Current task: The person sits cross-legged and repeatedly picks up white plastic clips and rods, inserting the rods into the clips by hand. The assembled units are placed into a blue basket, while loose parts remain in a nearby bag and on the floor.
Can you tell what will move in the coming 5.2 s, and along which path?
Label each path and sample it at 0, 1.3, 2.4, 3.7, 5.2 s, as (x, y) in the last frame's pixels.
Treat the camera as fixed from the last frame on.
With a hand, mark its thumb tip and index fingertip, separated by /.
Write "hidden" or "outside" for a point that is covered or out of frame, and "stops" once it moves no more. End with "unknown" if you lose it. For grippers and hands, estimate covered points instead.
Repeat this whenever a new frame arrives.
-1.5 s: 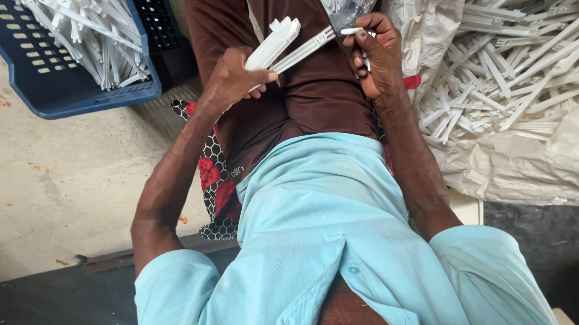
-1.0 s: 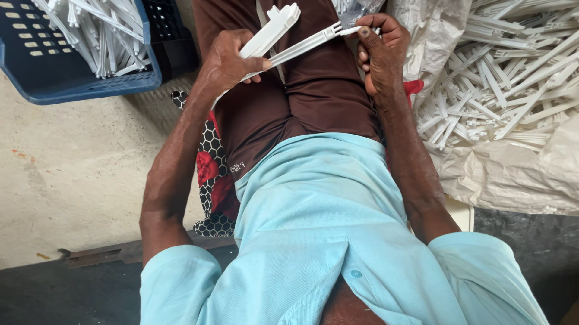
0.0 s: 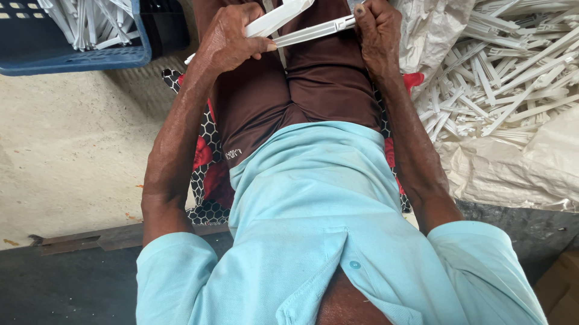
handful of short white plastic rods: (357, 14) (398, 32) hidden hidden hidden
left hand: (274, 45)/(263, 34) (272, 44)/(263, 20) (271, 44)/(259, 23) (271, 46)/(262, 30) (269, 46)/(261, 37)
right hand: (358, 6)/(360, 24) (412, 2)/(403, 18) (357, 13)/(357, 32) (357, 17)/(354, 35) (353, 20)/(354, 36)

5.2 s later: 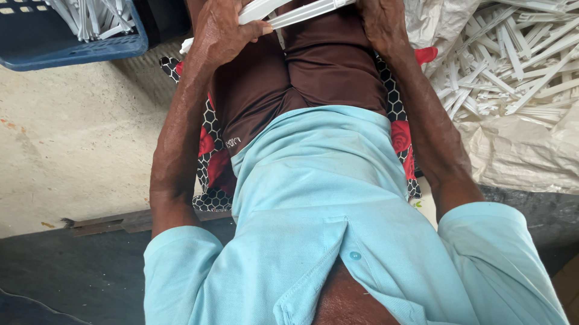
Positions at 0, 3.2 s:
left hand: (268, 25)/(260, 15) (277, 25)/(257, 26)
right hand: outside/(361, 7) outside/(373, 4)

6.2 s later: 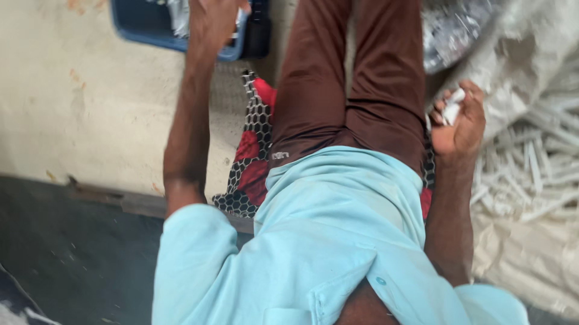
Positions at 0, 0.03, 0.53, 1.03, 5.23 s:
bunch of long white plastic clips: (245, 2) (243, 1) (358, 75) (351, 75) (344, 76)
handful of short white plastic rods: (451, 107) (450, 107) (443, 100) (440, 99) hidden
right hand: (472, 93)/(468, 86) (470, 95)/(469, 87) (463, 86)/(457, 88) (445, 86)/(445, 87) (411, 83)/(414, 93)

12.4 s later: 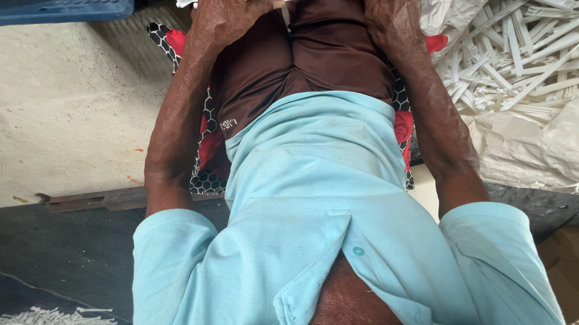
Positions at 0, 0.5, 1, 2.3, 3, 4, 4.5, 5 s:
bunch of long white plastic clips: (267, 2) hidden hidden outside stops
handful of short white plastic rods: hidden (415, 7) (417, 1) outside hidden hidden hidden hidden
right hand: (368, 1)/outside outside outside outside outside outside/(374, 2) outside/(376, 10) outside

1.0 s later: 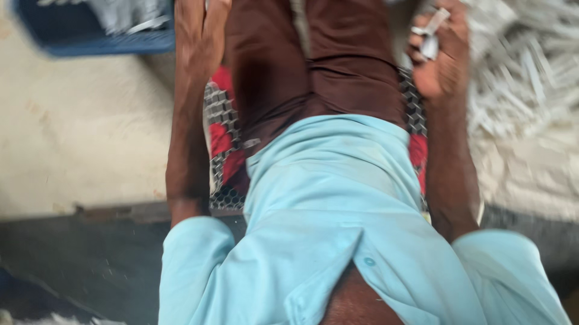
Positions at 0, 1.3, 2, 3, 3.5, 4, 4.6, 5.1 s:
handful of short white plastic rods: (431, 36) (409, 21) hidden hidden hidden hidden hidden hidden
left hand: (241, 12)/(239, 1) (313, 31)/(297, 34) (313, 34)/(297, 36) (315, 39)/(303, 34) (316, 39)/(304, 32) (315, 39)/(303, 34) (318, 42)/(305, 34) (318, 43)/(303, 38)
right hand: (445, 23)/(445, 9) (419, 18)/(419, 25) (387, 13)/(393, 11) (389, 17)/(391, 37) (391, 23)/(393, 44) (391, 17)/(390, 34) (391, 27)/(393, 29) (396, 18)/(393, 35)

